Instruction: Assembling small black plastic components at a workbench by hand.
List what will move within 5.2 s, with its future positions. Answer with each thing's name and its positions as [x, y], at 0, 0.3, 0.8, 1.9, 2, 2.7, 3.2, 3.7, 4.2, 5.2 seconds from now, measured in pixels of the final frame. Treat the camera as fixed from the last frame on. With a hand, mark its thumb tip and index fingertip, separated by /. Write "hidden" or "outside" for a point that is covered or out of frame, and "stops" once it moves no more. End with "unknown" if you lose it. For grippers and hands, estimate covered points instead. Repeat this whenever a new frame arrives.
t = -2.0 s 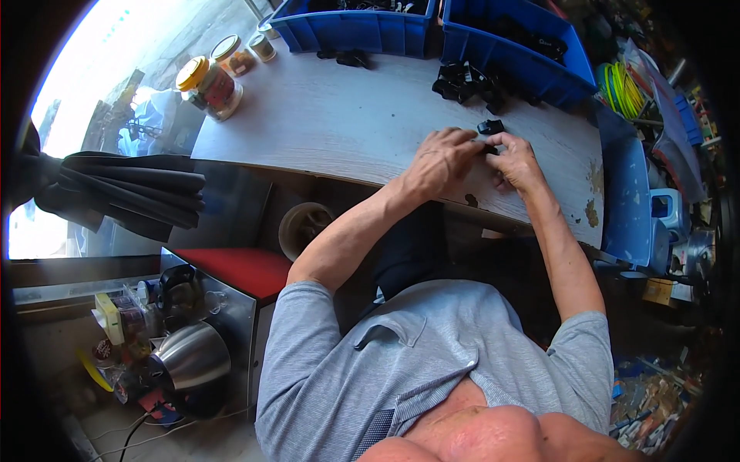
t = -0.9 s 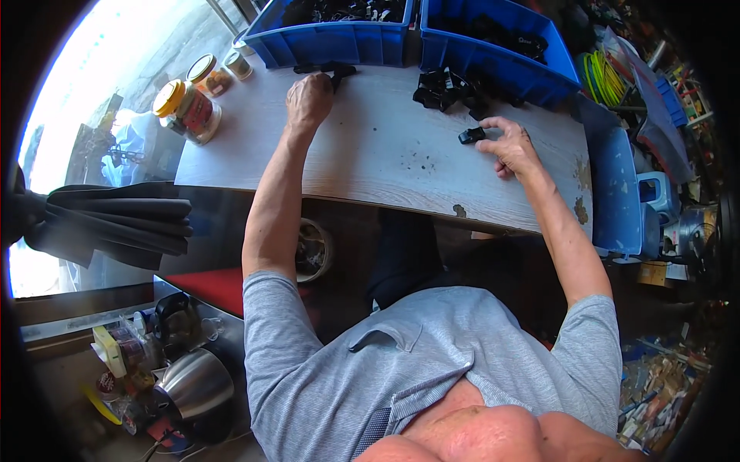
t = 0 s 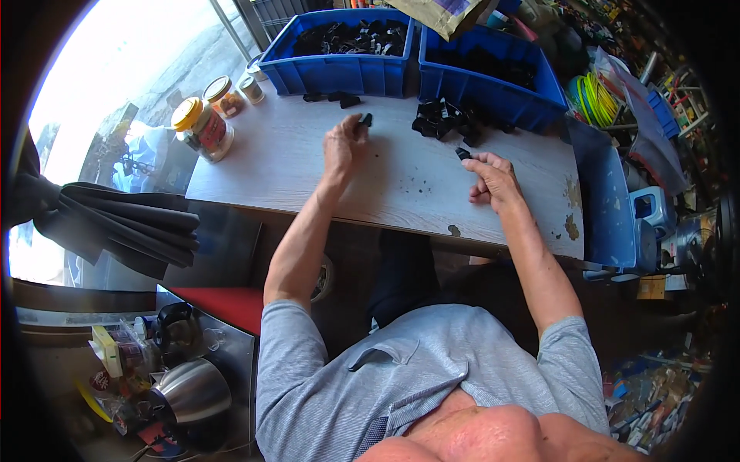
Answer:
black plastic buckle frame: [464, 154] [455, 156] [454, 171] [545, 161] [551, 167] hidden hidden hidden hidden hidden
small black plastic clip: [365, 120] [447, 148] [447, 171] hidden hidden hidden hidden hidden hidden hidden
small black plastic clip: [349, 100] [349, 100] [349, 100] [351, 98] [355, 98] [375, 110] [392, 135] [471, 155] [491, 172] hidden
black plastic buckle frame: [506, 127] [506, 127] [506, 127] [506, 127] [506, 127] [516, 129] [503, 141] [484, 166] [497, 172] hidden
small black plastic clip: [335, 96] [335, 96] [335, 96] [335, 96] [335, 96] [335, 96] [335, 96] [335, 96] [335, 96] [356, 105]
left hand: [364, 128]/[364, 118] [443, 154]/[445, 144] [436, 174]/[451, 163] [348, 105]/[350, 96] [351, 106]/[352, 98] [371, 122]/[370, 111] [386, 142]/[388, 128] [460, 161]/[466, 147] [473, 177]/[491, 163] [336, 99]/[336, 89]
right hand: [465, 161]/[469, 160] [449, 164]/[450, 158] [443, 180]/[444, 168] [535, 164]/[539, 163] [544, 164]/[547, 164] [504, 127]/[510, 124] [503, 149]/[510, 144] [485, 175]/[487, 165] [485, 180]/[485, 169] [559, 163]/[562, 164]

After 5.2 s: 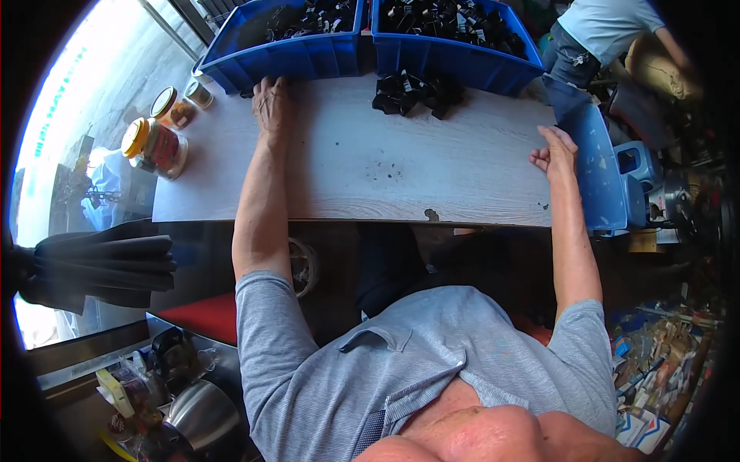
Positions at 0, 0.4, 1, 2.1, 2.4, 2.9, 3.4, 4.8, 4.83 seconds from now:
small black plastic clip: [307, 93] [315, 96] [308, 92] [304, 100] [304, 100] [309, 95] [358, 113] hidden hidden
black plastic buckle frame: [439, 111] [439, 111] [436, 111] [430, 127] [428, 132] [430, 128] [426, 133] [460, 128] [475, 125]
left hand: [286, 89]/[285, 79] [311, 99]/[311, 96] [304, 98]/[300, 94] [419, 125]/[420, 119] [380, 106]/[374, 91] [307, 102]/[309, 87] [351, 121]/[355, 107] [251, 102]/[250, 84] [250, 104]/[249, 88]
right hand: [537, 126]/[540, 126] [461, 122]/[463, 102] [442, 121]/[448, 113] [437, 129]/[440, 126] [437, 132]/[440, 129] [431, 136]/[436, 122] [431, 143]/[432, 131] [464, 136]/[468, 131] [478, 132]/[482, 128]

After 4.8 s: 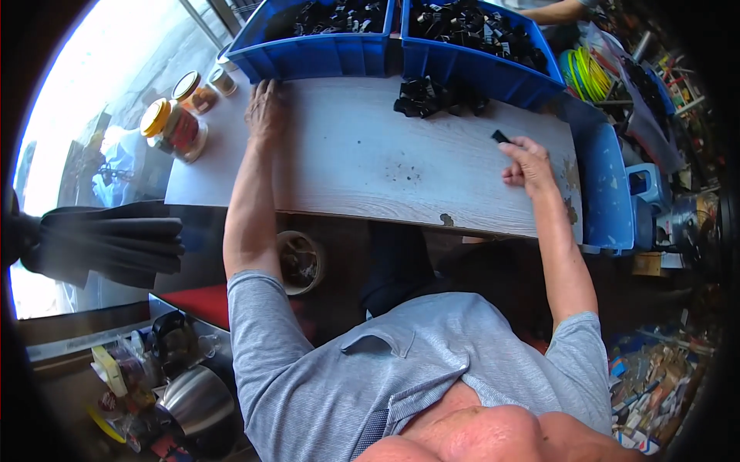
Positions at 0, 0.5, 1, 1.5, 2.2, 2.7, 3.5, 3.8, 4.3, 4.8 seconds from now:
small black plastic clip: hidden [309, 86] [343, 91] [357, 106] [468, 148] [468, 153] hidden hidden hidden hidden
black plastic buckle frame: [479, 107] [479, 107] [491, 106] [485, 127] [475, 152] [475, 153] [538, 158] hidden hidden hidden
left hand: [280, 91]/[281, 75] [305, 97]/[308, 86] [340, 102]/[340, 88] [354, 111]/[355, 101] [458, 146]/[466, 130] [456, 156]/[470, 145] [437, 123]/[421, 88] [463, 124]/[459, 96] [468, 124]/[456, 92] [456, 112]/[438, 97]
right hand: [502, 144]/[506, 141] [505, 123]/[517, 120] [477, 105]/[487, 103] [494, 131]/[496, 135] [475, 161]/[476, 149] [477, 164]/[475, 150] [535, 165]/[536, 164] [603, 194]/[602, 196] [578, 179]/[576, 180] [563, 176]/[563, 174]

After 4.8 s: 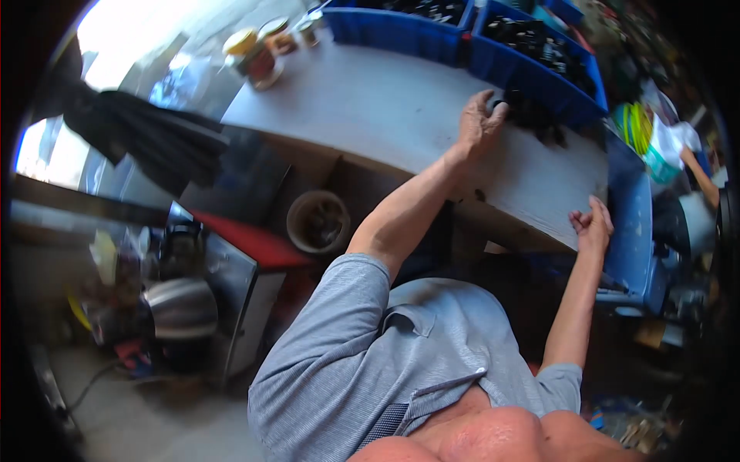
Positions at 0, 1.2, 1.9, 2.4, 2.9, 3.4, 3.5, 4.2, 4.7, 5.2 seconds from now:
left hand: [509, 111]/[497, 96] [260, 232]/[254, 225] [260, 229]/[254, 224] [260, 226]/[254, 219] [293, 185]/[289, 179] [415, 28]/[408, 8] [431, 24]/[423, 2] [447, 35]/[444, 14] [443, 33]/[443, 16] [435, 28]/[438, 18]
right hand: [593, 198]/[592, 198] [614, 194]/[613, 204] [607, 192]/[608, 196] [591, 188]/[593, 191] [544, 142]/[544, 140] [471, 107]/[471, 107] [469, 107]/[468, 106] [485, 105]/[475, 101] stops

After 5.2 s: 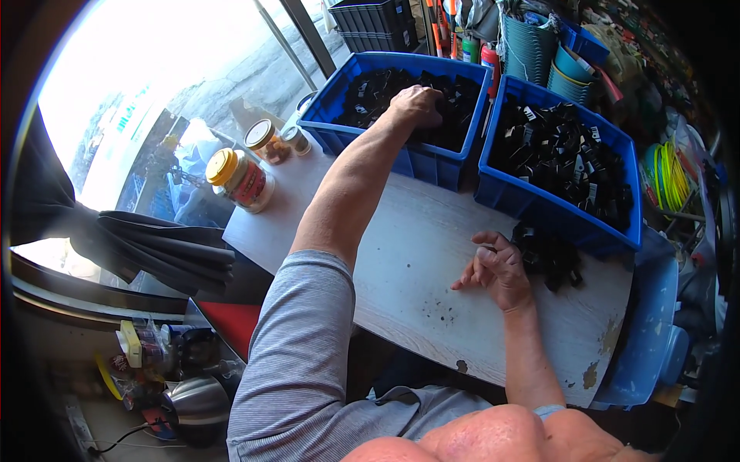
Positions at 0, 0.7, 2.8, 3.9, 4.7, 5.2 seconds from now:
handful of black plastic clips: [432, 113] [429, 89] [396, 202] stops
handful of black plastic clips: hidden hidden hidden [370, 117] [385, 111] [350, 100]
left hand: [437, 119]/[441, 102] [439, 97]/[434, 82] [386, 124]/[390, 123] [372, 116]/[378, 108] [397, 109]/[392, 98] [372, 101]/[358, 91]
right hand: [483, 251]/[473, 238] [483, 250]/[474, 237] [481, 252]/[473, 239] [468, 249]/[458, 238] [477, 251]/[468, 239] [480, 250]/[470, 237]

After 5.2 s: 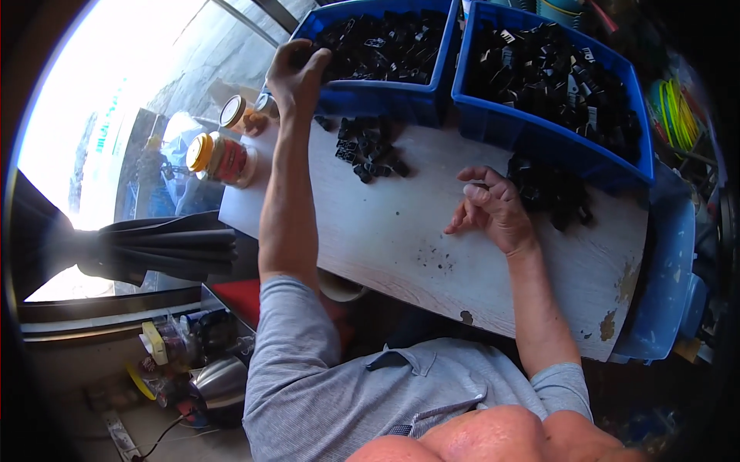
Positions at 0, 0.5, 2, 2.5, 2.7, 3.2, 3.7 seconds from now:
handful of black plastic clips: [303, 58] [338, 134] stops
handful of black plastic clips: hidden hidden hidden [346, 65] [348, 60] [347, 52] [336, 31]
left hand: [327, 53]/[312, 47] [353, 124]/[335, 112] [363, 51]/[338, 22] [360, 60]/[349, 41] [359, 59]/[353, 40] [356, 53]/[354, 40] [354, 34]/[346, 23]

